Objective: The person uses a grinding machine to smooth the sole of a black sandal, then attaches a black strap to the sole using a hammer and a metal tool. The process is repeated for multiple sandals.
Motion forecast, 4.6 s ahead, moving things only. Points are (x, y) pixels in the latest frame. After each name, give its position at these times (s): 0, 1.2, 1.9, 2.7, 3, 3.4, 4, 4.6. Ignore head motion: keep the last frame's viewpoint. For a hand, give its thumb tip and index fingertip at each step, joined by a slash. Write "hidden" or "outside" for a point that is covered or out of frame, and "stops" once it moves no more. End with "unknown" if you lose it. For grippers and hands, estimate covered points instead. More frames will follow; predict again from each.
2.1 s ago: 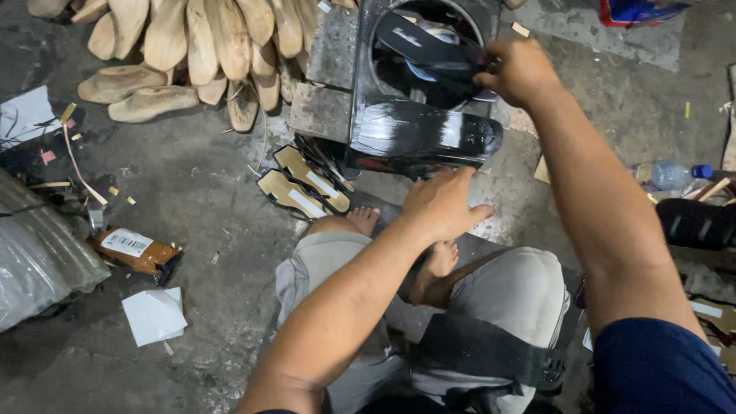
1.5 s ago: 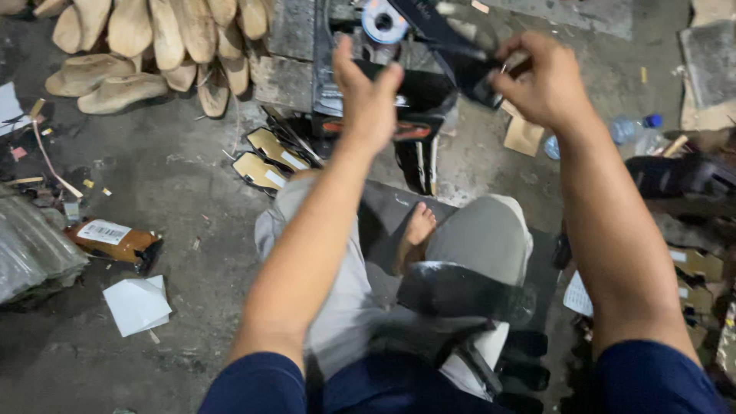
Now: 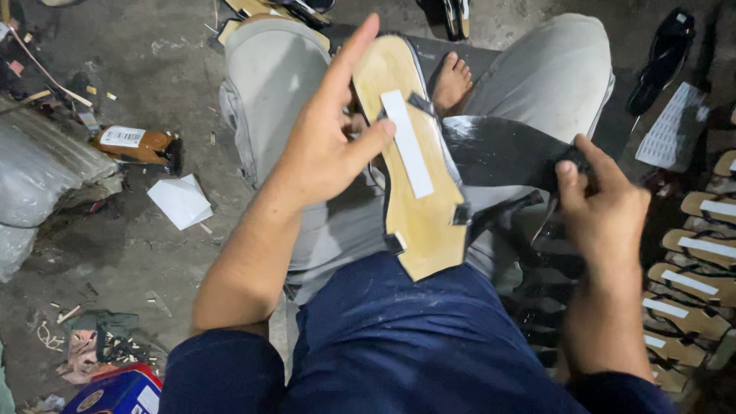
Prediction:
black strapped sandal with tan underside: (411, 158) (426, 170) (430, 174) (419, 186) (441, 105) (477, 112) (449, 131) (466, 147)
black rubber outsole: (506, 153) (460, 193) (458, 188) (433, 195) (434, 141) (486, 148) (471, 159) (474, 176)
left hand: (391, 128)/(367, 28) (397, 133)/(430, 70) (422, 148)/(433, 73) (406, 120)/(408, 85) (318, 99)/(306, 61) (400, 221)/(399, 148) (431, 208)/(426, 184) (437, 185)/(423, 167)
right hand: (567, 158)/(584, 145) (476, 155)/(485, 120) (470, 157)/(479, 123) (450, 189)/(452, 127) (505, 192)/(509, 168) (554, 112)/(569, 98) (504, 123)/(521, 98) (532, 132)/(541, 121)

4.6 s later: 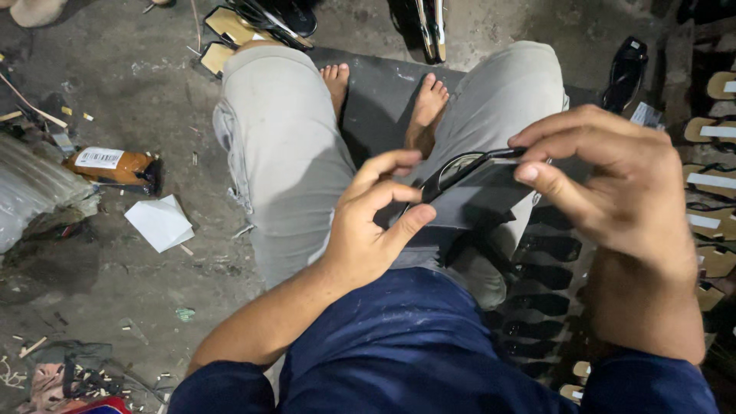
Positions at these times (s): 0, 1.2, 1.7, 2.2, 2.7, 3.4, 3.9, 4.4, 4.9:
black strapped sandal with tan underside: (458, 182) (442, 195) (420, 154) (447, 164) (458, 151) (471, 148) (471, 156) (645, 224) (570, 226)
black rubber outsole: (466, 207) (438, 207) (423, 152) (446, 151) (461, 141) (473, 141) (473, 150) (654, 211) (566, 216)
left hand: (431, 216)/(417, 199) (419, 173)/(423, 153) (370, 118)/(371, 82) (483, 198)/(488, 157) (526, 165)/(527, 152) (527, 169)/(518, 154) (517, 167)/(508, 150) (640, 268)/(669, 226) (514, 272)/(510, 241)
right hand: (519, 169)/(526, 159) (485, 174)/(496, 166) (519, 206)/(524, 149) (505, 189)/(525, 160) (515, 174)/(526, 158) (534, 179)/(537, 163) (543, 177)/(536, 162) (655, 253)/(666, 231) (542, 285)/(541, 243)

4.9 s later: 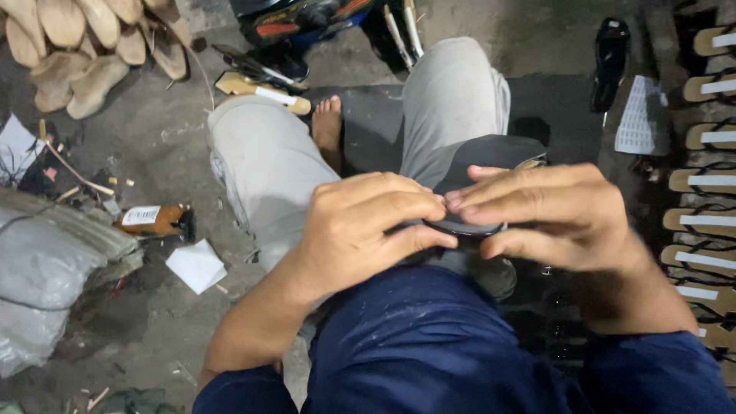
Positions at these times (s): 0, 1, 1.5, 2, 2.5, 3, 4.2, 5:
black strapped sandal with tan underside: (489, 190) (448, 176) (457, 170) (430, 111) (405, 99) (376, 152) (358, 145) (420, 171)
black rubber outsole: (483, 182) (442, 165) (451, 157) hidden hidden hidden (377, 146) (433, 177)
hammer with black wrapped handle: (481, 240) (481, 240) (481, 240) (481, 240) (481, 240) (481, 240) hidden (561, 218)
left hand: (447, 240)/(432, 211) (414, 224)/(394, 187) (426, 206)/(409, 189) (347, 161)/(354, 151) (392, 157)/(393, 138) (354, 161)/(359, 144) (357, 173)/(304, 88) (422, 248)/(419, 126)
right hand: (483, 250)/(472, 211) (424, 206)/(430, 184) (429, 207)/(437, 195) (425, 214)/(445, 199) (412, 157)/(407, 146) (402, 191)/(397, 180) (394, 217)/(395, 186) (529, 235)/(531, 207)

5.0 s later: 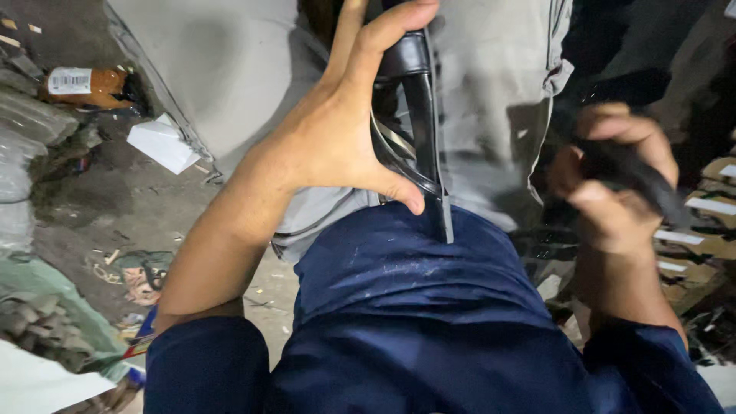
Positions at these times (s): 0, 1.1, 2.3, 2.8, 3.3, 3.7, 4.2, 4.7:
black strapped sandal with tan underside: (416, 98) (426, 98) (432, 81) (426, 86) (441, 106) (433, 112) (437, 98) (436, 125)
black rubber outsole: (438, 109) (443, 104) (447, 87) (455, 90) (475, 106) (465, 112) (469, 99) (464, 125)
hammer with black wrapped handle: (630, 178) (544, 181) (564, 128) (572, 151) (612, 176) (570, 201) (601, 156) (627, 165)
left hand: (414, 209)/(419, 11) (435, 186)/(426, 23) (438, 177)/(444, 6) (444, 151)/outside (462, 163)/(459, 10) (449, 177)/(444, 5) (444, 176)/outside (453, 189)/(439, 20)
right hand: (571, 192)/(584, 147) (476, 207)/(470, 192) (475, 140)/(476, 120) (499, 171)/(501, 152) (504, 185)/(504, 172) (480, 186)/(493, 168) (517, 171)/(515, 155) (509, 198)/(510, 177)

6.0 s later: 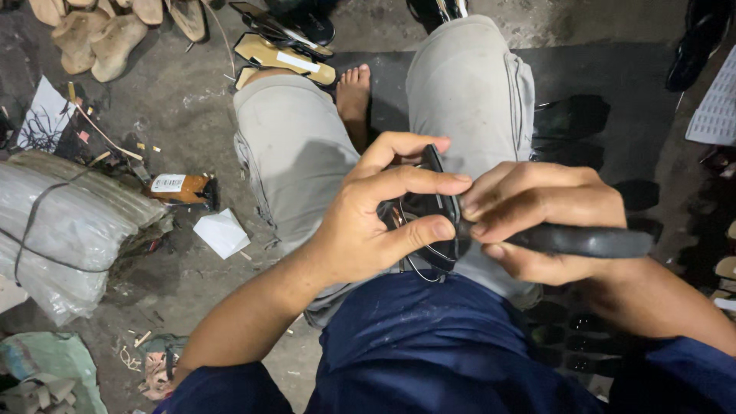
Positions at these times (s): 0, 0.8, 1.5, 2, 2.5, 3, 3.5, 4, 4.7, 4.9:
black strapped sandal with tan underside: (430, 212) (414, 228) (421, 244) (421, 243) (418, 231) (424, 230) (422, 220) (423, 221) (426, 220) (434, 219)
black rubber outsole: (453, 212) (444, 227) (443, 245) (442, 255) (441, 253) (434, 227) (428, 219) (430, 222) (431, 216) (439, 211)
hammer with black wrapped handle: (558, 240) (549, 264) (530, 271) (529, 275) (534, 273) (529, 273) (519, 268) (527, 283) (535, 292) (525, 292)
left hand: (446, 231)/(454, 185) (444, 276)/(453, 179) (444, 280)/(460, 222) (443, 285)/(464, 240) (445, 290)/(469, 255) (449, 305)/(460, 214) (446, 297)/(467, 224) (450, 308)/(467, 224) (484, 299)/(486, 229) (474, 268)/(427, 180)
right hand: (490, 243)/(488, 233) (483, 273)/(481, 258) (468, 276)/(474, 270) (469, 279)/(470, 270) (479, 289)/(477, 277) (474, 292)/(466, 280) (475, 297)/(465, 283) (477, 303)/(472, 290) (478, 303)/(490, 258) (477, 281)/(491, 256)

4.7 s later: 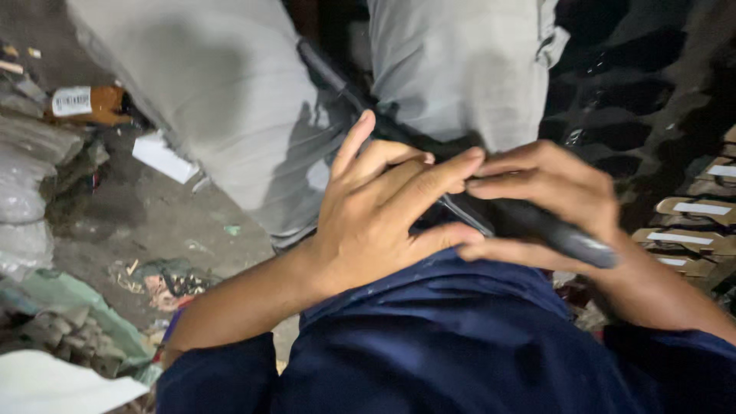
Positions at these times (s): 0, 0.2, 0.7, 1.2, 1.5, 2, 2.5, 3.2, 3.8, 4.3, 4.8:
black strapped sandal with tan underside: (391, 144) (400, 143) (384, 111) (388, 128) (383, 125) (393, 129) (376, 165) (386, 162) (398, 175) (392, 183) (391, 180)
black rubber outsole: (397, 136) (405, 131) (398, 112) (402, 127) (395, 125) (403, 129) (386, 160) (397, 158) (407, 172) (403, 179) (403, 179)
hammer with black wrapped handle: (543, 224) (530, 221) (526, 219) (529, 213) (536, 198) (535, 157) (506, 194) (521, 171) (532, 165) (544, 153) (550, 143)
left hand: (476, 238)/(474, 150) (459, 215)/(375, 90) (409, 216)/(382, 62) (418, 237)/(402, 98) (414, 229)/(383, 61) (414, 235)/(374, 51) (368, 184)/(316, 26) (386, 194)/(345, 29) (376, 188)/(351, 66) (378, 194)/(349, 82) (392, 186)/(366, 64)
right hand: (468, 243)/(483, 184) (466, 211)/(484, 179) (467, 232)/(467, 215) (461, 247)/(454, 234) (469, 232)/(462, 216) (457, 182)/(451, 165) (432, 214)/(429, 200) (440, 194)/(440, 175) (438, 194)/(435, 172) (449, 185)/(448, 164) (450, 177)/(445, 158)

